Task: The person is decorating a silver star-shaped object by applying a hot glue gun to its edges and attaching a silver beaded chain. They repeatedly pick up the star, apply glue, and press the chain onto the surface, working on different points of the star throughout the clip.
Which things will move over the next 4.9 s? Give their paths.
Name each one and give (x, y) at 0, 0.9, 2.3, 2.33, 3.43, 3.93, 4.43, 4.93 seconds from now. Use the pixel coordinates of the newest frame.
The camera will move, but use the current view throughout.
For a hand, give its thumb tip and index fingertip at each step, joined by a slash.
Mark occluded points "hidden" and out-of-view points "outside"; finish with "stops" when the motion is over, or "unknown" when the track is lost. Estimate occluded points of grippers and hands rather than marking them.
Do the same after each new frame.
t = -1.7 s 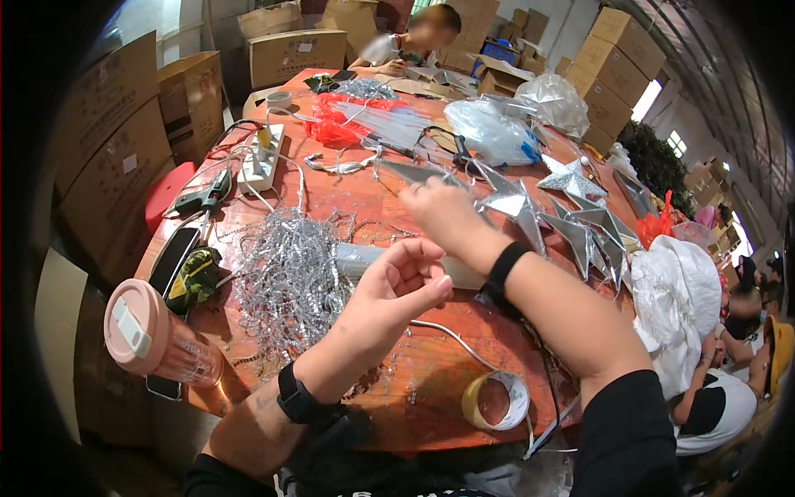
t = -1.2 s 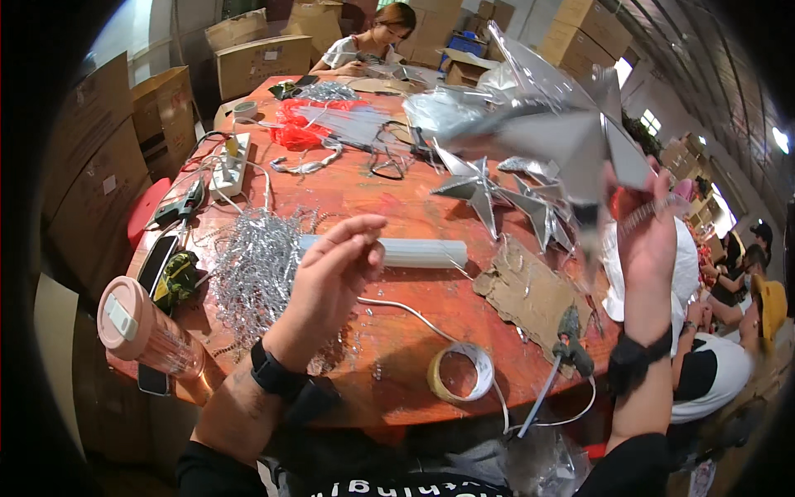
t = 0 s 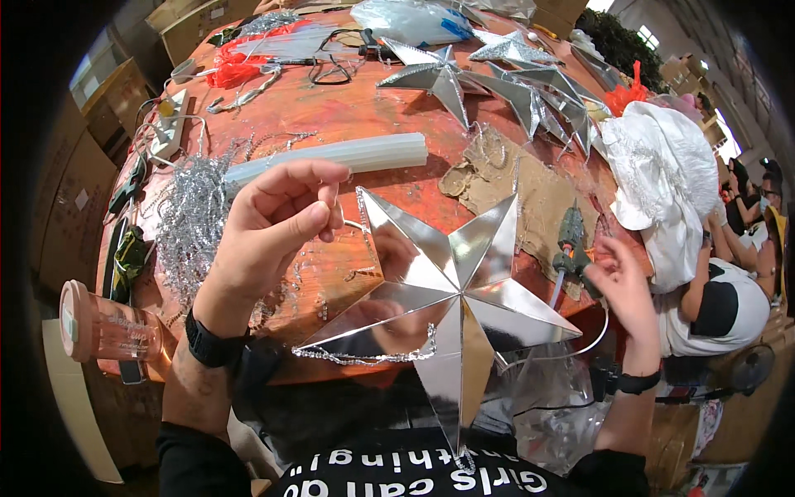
large shiny silver star: (457, 296) (455, 292) (438, 280) stops
dark green hot glue gun: (573, 252) (613, 314) (521, 315) (520, 316) (528, 407) (516, 436) (524, 449) (576, 240)
left hand: (322, 206)/(343, 177) (368, 350)/(371, 287) (349, 323)/(344, 285) (348, 323)/(343, 286) (341, 312)/(339, 286) (337, 307)/(336, 281) (332, 304)/(333, 284) (354, 420)/(348, 398)
right hand: (592, 266)/(600, 240) (638, 330)/(616, 287) (567, 402)/(557, 311) (570, 407)/(557, 311) (560, 382)/(561, 369) (555, 406)/(555, 405) (570, 415)/(566, 398) (597, 259)/(594, 228)

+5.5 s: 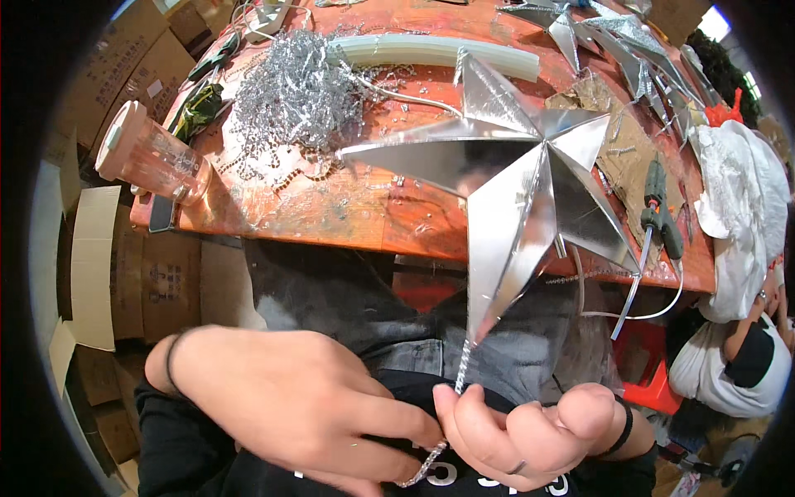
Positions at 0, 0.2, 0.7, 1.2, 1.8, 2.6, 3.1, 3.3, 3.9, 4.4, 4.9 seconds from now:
large shiny silver star: (532, 155) (532, 155) (543, 165) (537, 170) (541, 167) (541, 179) (542, 165) (542, 159) (540, 159) (543, 161) (541, 171)
small red thread snips: (688, 210) (688, 210) (688, 210) (688, 210) (688, 210) (688, 210) (688, 210) (688, 210) (696, 225) (631, 166) (599, 166)
silver beaded chain: (455, 404) (468, 415) (542, 295) (520, 264) (524, 257) (520, 263) (515, 248) (513, 246) (516, 250) (521, 244) (523, 247)
left hand: outside/(410, 471) (410, 337)/(505, 235) (473, 200)/(549, 126) (513, 213)/(541, 142) (510, 204)/(543, 139) (507, 204)/(532, 147) (538, 129)/(532, 128) (534, 122)/(532, 125) (496, 139)/(502, 132) (516, 149)/(526, 134) (515, 147)/(520, 130)
right hand: (489, 398)/(457, 397) (489, 433)/(473, 430) (581, 257)/(578, 225) (564, 171)/(569, 157) (575, 145)/(578, 137) (559, 152)/(558, 144) (708, 231)/(715, 220) (693, 228)/(695, 228) (707, 216)/(699, 215) (648, 191)/(635, 172) (582, 183)/(600, 173)

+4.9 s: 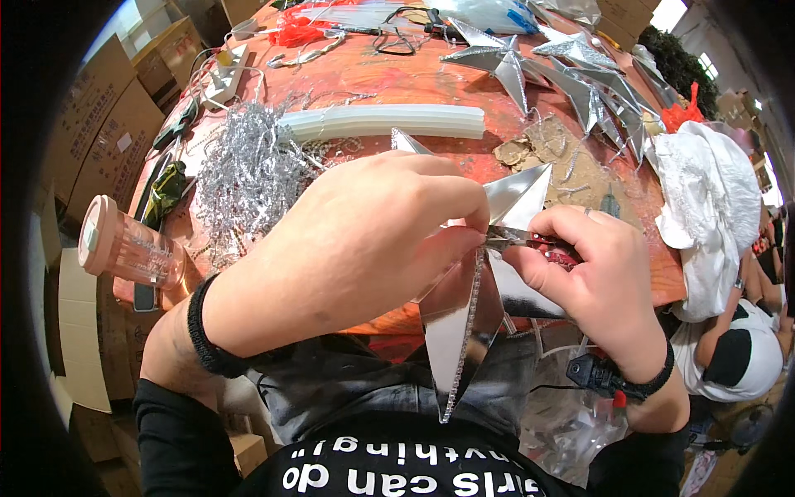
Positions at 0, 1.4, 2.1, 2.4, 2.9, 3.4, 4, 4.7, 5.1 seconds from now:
large shiny silver star: (482, 255) (475, 242) (493, 240) (498, 243) (501, 248) (499, 249) stops
dark green hot glue gun: (610, 205) (613, 238) (700, 222) (659, 250) (594, 320) (590, 325) (577, 370) (534, 422) (518, 435)
silver beaded chain: (470, 326) (555, 284) stops
left hand: (454, 241)/(458, 222) (315, 223)/(350, 198) (440, 364)/(417, 310) (445, 350)/(417, 320) (357, 232)/(339, 203) (334, 215)/(328, 199) (323, 207)/(328, 201) (324, 203)/(331, 203) (327, 202)/(333, 206)
right hand: (525, 255)/(543, 240) (627, 255)/(638, 236) (703, 253)/(692, 218) (657, 317)/(643, 249) (567, 426)/(603, 331) (571, 436)/(600, 331) (561, 451)/(588, 361) (567, 425)/(576, 407) (552, 430)/(566, 418)

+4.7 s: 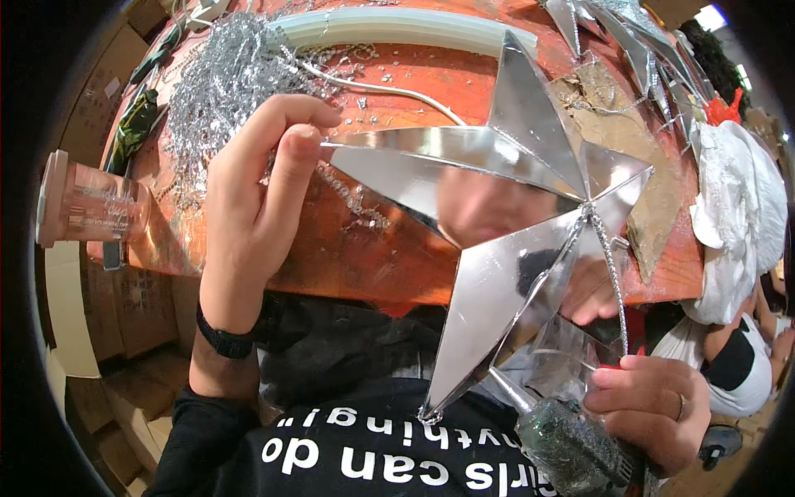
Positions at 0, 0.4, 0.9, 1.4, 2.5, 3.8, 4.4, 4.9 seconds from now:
large shiny silver star: (565, 211) (563, 213) (564, 214) (567, 214) (567, 214) (594, 225) (586, 235) (585, 224)
dark green hot glue gun: (574, 447) (549, 456) (522, 474) (699, 246) (657, 219) stops
small red thread snips: hidden hidden hidden hidden (560, 389) (767, 351) (676, 214) (672, 213)
silver beaded chain: (354, 201) (354, 201) (354, 201) (354, 201) (465, 383) (610, 438) (553, 342) (550, 332)
left hand: (314, 117)/(325, 121) (318, 115)/(329, 124) (316, 118)/(327, 120) (206, 389)/(244, 262) (469, 405)/(481, 398) (524, 254)/(587, 184) (548, 268)/(575, 194) (549, 250)/(579, 188)
right hand: (597, 440)/(613, 424) (579, 442)/(596, 431) (565, 466)/(571, 450) (683, 271)/(706, 250) (506, 405)/(494, 382) (691, 359)/(696, 338) (614, 228)/(619, 214) (609, 216)/(617, 202)

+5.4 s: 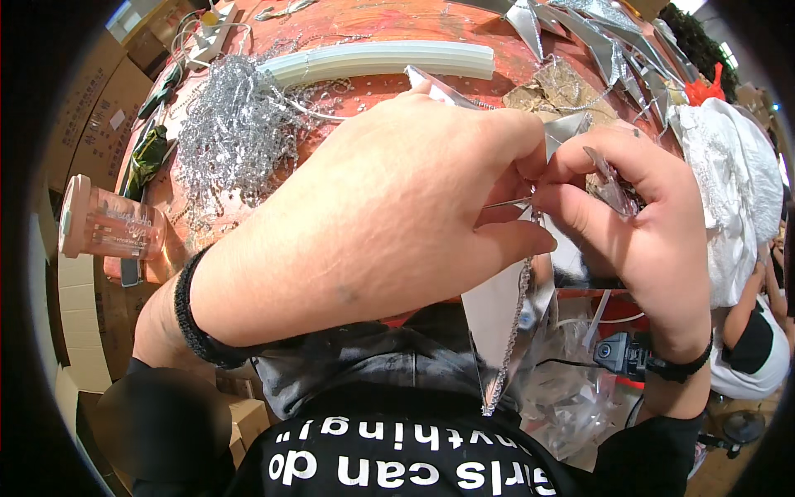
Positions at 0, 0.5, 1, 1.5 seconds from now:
small red thread snips: (611, 183) (604, 153) (625, 172) (601, 208)
left hand: (497, 237)/(518, 157) (509, 240)/(502, 186) (526, 175)/(518, 158) (522, 176)/(508, 162)
right hand: (560, 195)/(569, 179) (595, 184)/(601, 148) (640, 198)/(639, 177) (597, 230)/(621, 208)

